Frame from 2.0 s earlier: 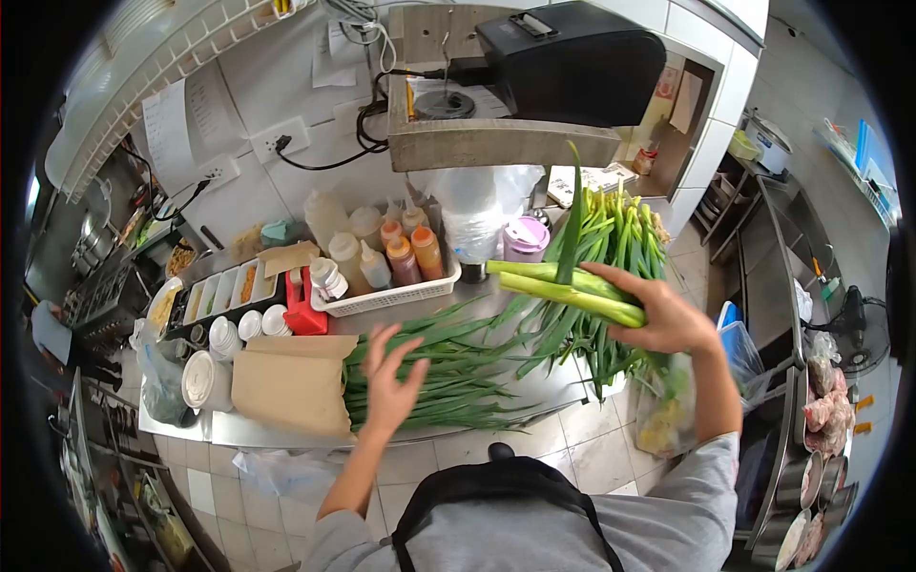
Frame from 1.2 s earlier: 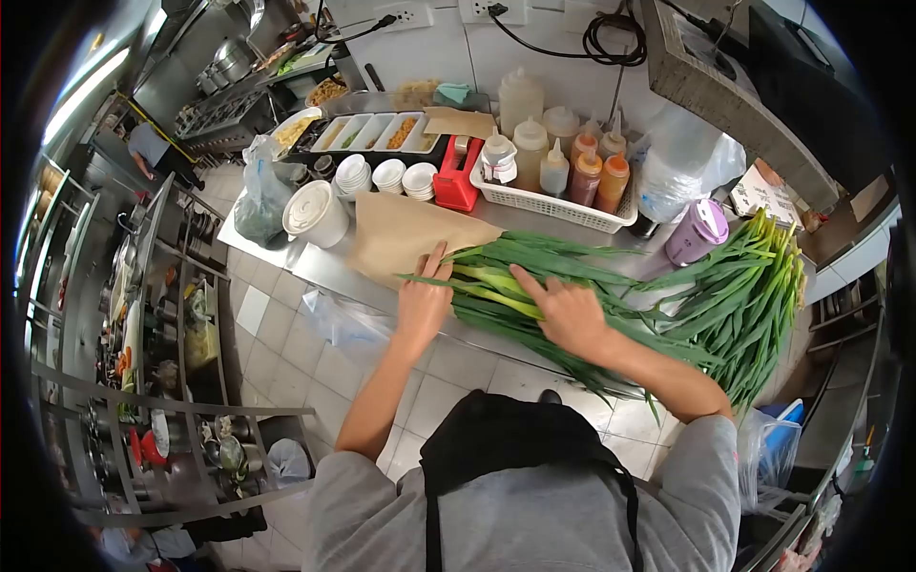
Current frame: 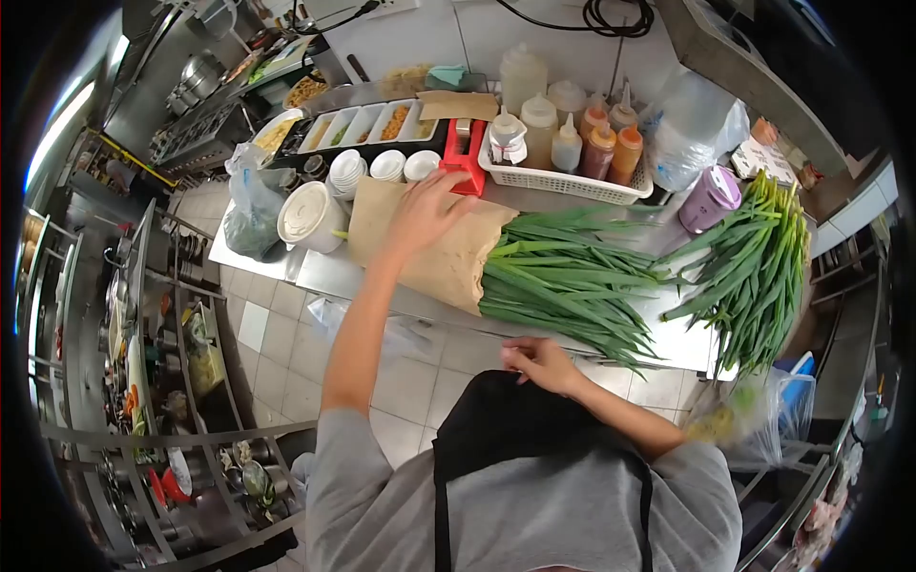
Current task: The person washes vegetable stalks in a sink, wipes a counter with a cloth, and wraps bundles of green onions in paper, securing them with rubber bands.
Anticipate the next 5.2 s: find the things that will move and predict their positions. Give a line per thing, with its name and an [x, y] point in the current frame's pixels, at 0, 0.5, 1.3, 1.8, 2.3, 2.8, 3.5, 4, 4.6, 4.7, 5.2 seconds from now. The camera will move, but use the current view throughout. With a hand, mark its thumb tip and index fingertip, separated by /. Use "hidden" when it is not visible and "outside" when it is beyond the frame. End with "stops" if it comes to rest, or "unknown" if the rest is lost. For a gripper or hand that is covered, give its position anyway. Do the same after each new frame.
green onion bundle in brown paper: [458, 257] [463, 257] [399, 231] [435, 225] [460, 249] [471, 246] [506, 261] [502, 250] stops
left hand: [474, 208]/[465, 177] [512, 226]/[488, 222] unknown
right hand: [505, 356]/[507, 341] [447, 294]/[493, 276] [376, 253]/[411, 129] [425, 268]/[491, 163] [471, 260]/[513, 204] [455, 270]/[468, 259] [609, 307]/[597, 299] [791, 237]/[800, 253] [802, 239]/[808, 232] [804, 230]/[807, 229] [793, 205]/[792, 215]

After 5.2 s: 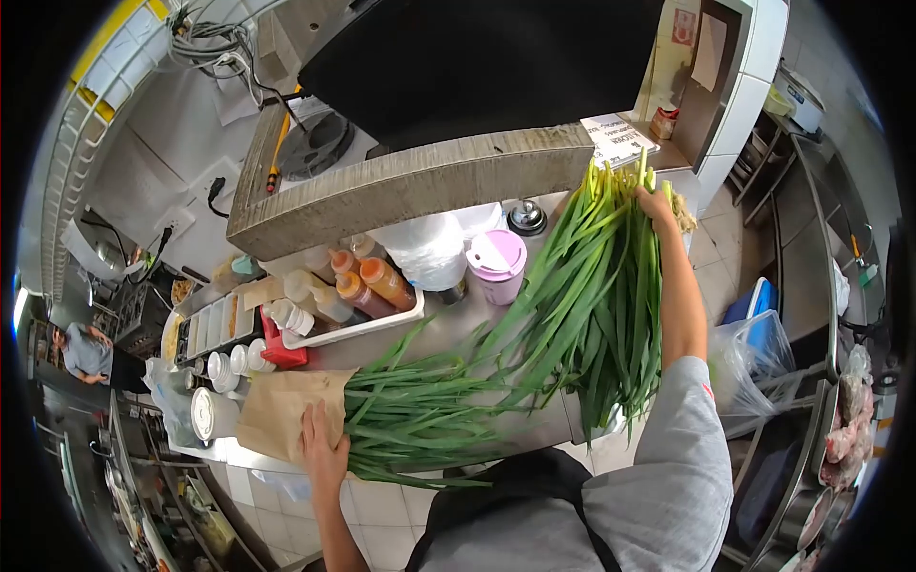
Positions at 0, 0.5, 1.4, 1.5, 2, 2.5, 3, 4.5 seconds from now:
green onion bundle in brown paper: [318, 415] [318, 415] [304, 420] [304, 419] [299, 424] [291, 423] [297, 423] [317, 407]
handful of green onions: [651, 243] [705, 243] [422, 429] [427, 434] [413, 445] [384, 446] [388, 435] hidden
left hand: [343, 438]/[320, 400] [350, 437]/[326, 400] [310, 429]/[306, 424] [307, 427]/[303, 421] [305, 429]/[302, 422] [297, 427]/[294, 421] [309, 433]/[305, 426] [232, 410]/[252, 409]
right hand: [634, 185]/[642, 193] [717, 175]/[710, 175] [393, 442]/[356, 417] [399, 447]/[359, 426] [381, 445]/[344, 427] [335, 456]/[308, 425] [359, 446]/[347, 433] [343, 444]/[333, 435]

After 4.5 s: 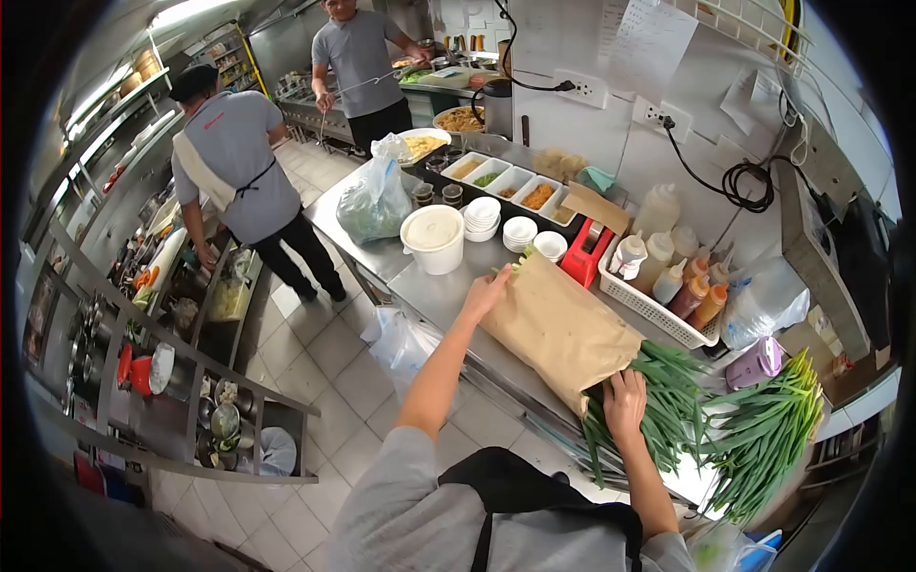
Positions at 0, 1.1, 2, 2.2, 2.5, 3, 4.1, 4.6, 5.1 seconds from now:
green onion bundle in brown paper: [570, 333] [575, 346] [555, 314] [576, 345] [588, 354] [609, 363] [618, 359] stops
left hand: [507, 261]/[504, 277] [617, 319]/[594, 314] [565, 280]/[575, 277] [609, 278]/[605, 261] [628, 344]/[613, 323] [633, 329]/[630, 311] [810, 413]/[792, 387] [800, 402]/[786, 365] [798, 425]/[797, 403]
right hand: [606, 384]/[612, 371] [543, 363]/[551, 359] [548, 351]/[630, 318] [550, 361]/[593, 342] [568, 377]/[552, 376] [822, 428]/[818, 428] [820, 406]/[807, 408] [816, 409]/[802, 412] [825, 413]/[818, 415]

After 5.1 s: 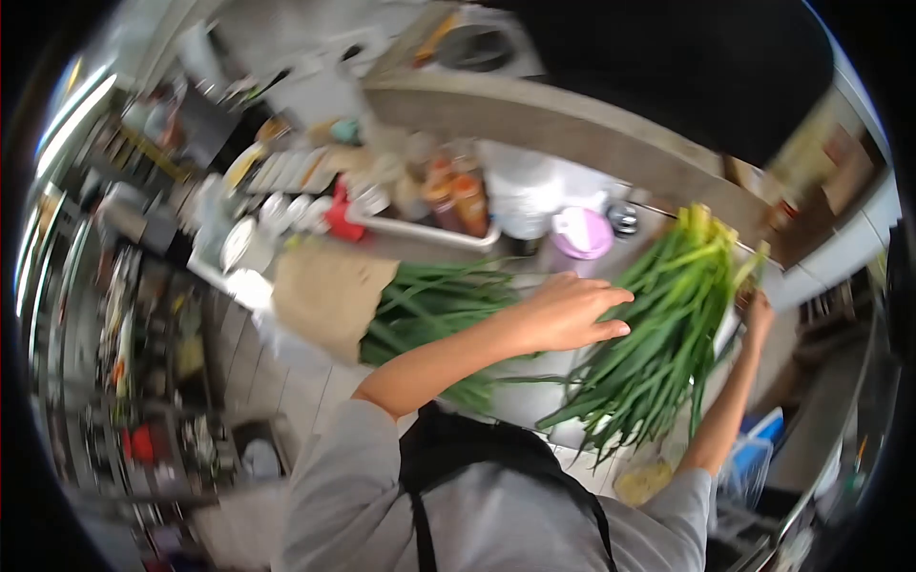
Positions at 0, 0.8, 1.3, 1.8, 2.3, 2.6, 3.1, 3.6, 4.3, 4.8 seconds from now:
green onion bundle in brown paper: [351, 303] [334, 304] [328, 303] [337, 297] [333, 299] [324, 300] [324, 301] [330, 303] [305, 302] [302, 311]
single green onion stalk: [737, 315] [419, 340] [393, 328] hidden hidden hidden hidden hidden hidden hidden
left hand: [617, 332]/[618, 294] [346, 318]/[343, 313] [299, 292]/[290, 282] [272, 267]/[282, 259] [271, 268]/[273, 257] [271, 274]/[265, 252] [301, 320]/[303, 261] [303, 297]/[312, 265] [286, 285]/[302, 278] [307, 311]/[331, 286]
right hand: [756, 283]/[746, 287] [430, 354]/[418, 332] [381, 323]/[373, 307] [369, 307]/[370, 301] [361, 304]/[362, 295] [353, 303]/[369, 296] [322, 330]/[328, 277] [326, 305]/[337, 293] [297, 279]/[322, 280] [273, 321]/[301, 304]

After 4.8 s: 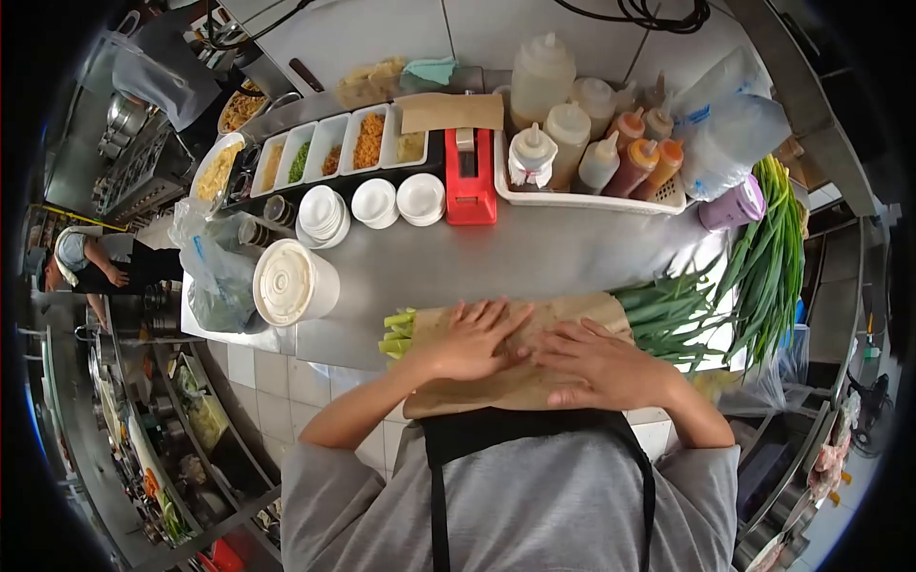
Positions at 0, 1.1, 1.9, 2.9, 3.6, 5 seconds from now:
green onion bundle in brown paper: [527, 357] [512, 356] [511, 349] [474, 401] [572, 478] [633, 446]
left hand: [526, 354]/[526, 303] [502, 363]/[506, 332] [515, 330]/[498, 311] [500, 380]/[488, 351] [475, 492]/[489, 475] [639, 462]/[639, 431]
right hand: [552, 403]/[539, 352] [535, 326]/[554, 324] [517, 315]/[524, 291] [496, 351]/[504, 345] [598, 455]/[584, 460] [646, 423]/[640, 418]

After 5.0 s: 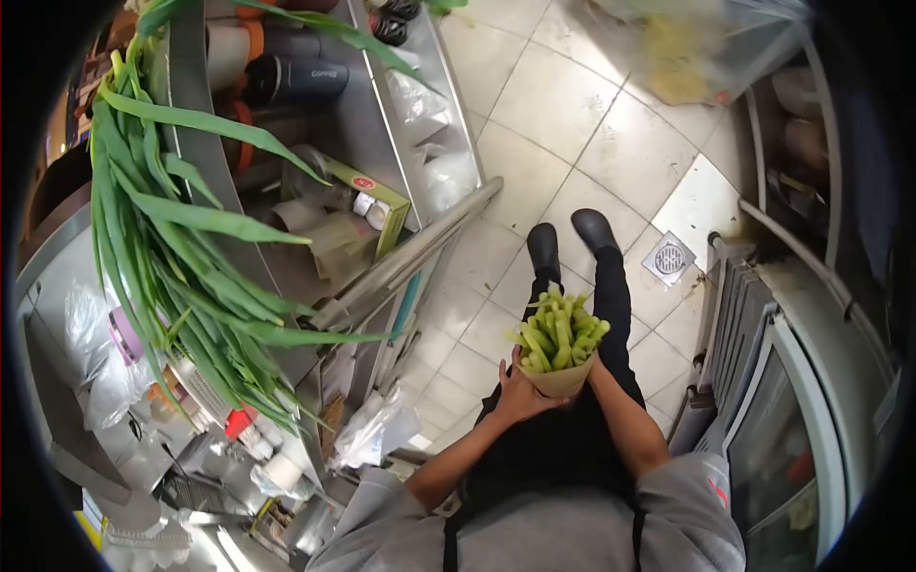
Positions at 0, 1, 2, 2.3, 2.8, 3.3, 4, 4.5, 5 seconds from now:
green onion bundle in brown paper: [558, 369] [523, 361] [523, 361] [523, 361] [523, 361] [523, 361] [523, 361] [521, 369] [381, 513]
thin rubber band: hidden hidden hidden [551, 404] [576, 344] [519, 277] [600, 344] [510, 386] [414, 422]
left hand: [565, 402]/[546, 347] [506, 409]/[503, 401] [511, 401]/[529, 398] [558, 389]/[569, 397] [485, 333]/[489, 318] [496, 272]/[510, 275] [554, 357]/[557, 337] [531, 323]/[546, 313] [421, 470]/[427, 457]
right hand: [568, 307]/[546, 314] [350, 204]/[349, 195] [403, 147]/[407, 160] [546, 410]/[528, 408] [576, 291]/[583, 294] [565, 252]/[570, 261] [605, 314]/[596, 306] [557, 299]/[544, 303] [415, 447]/[440, 405]

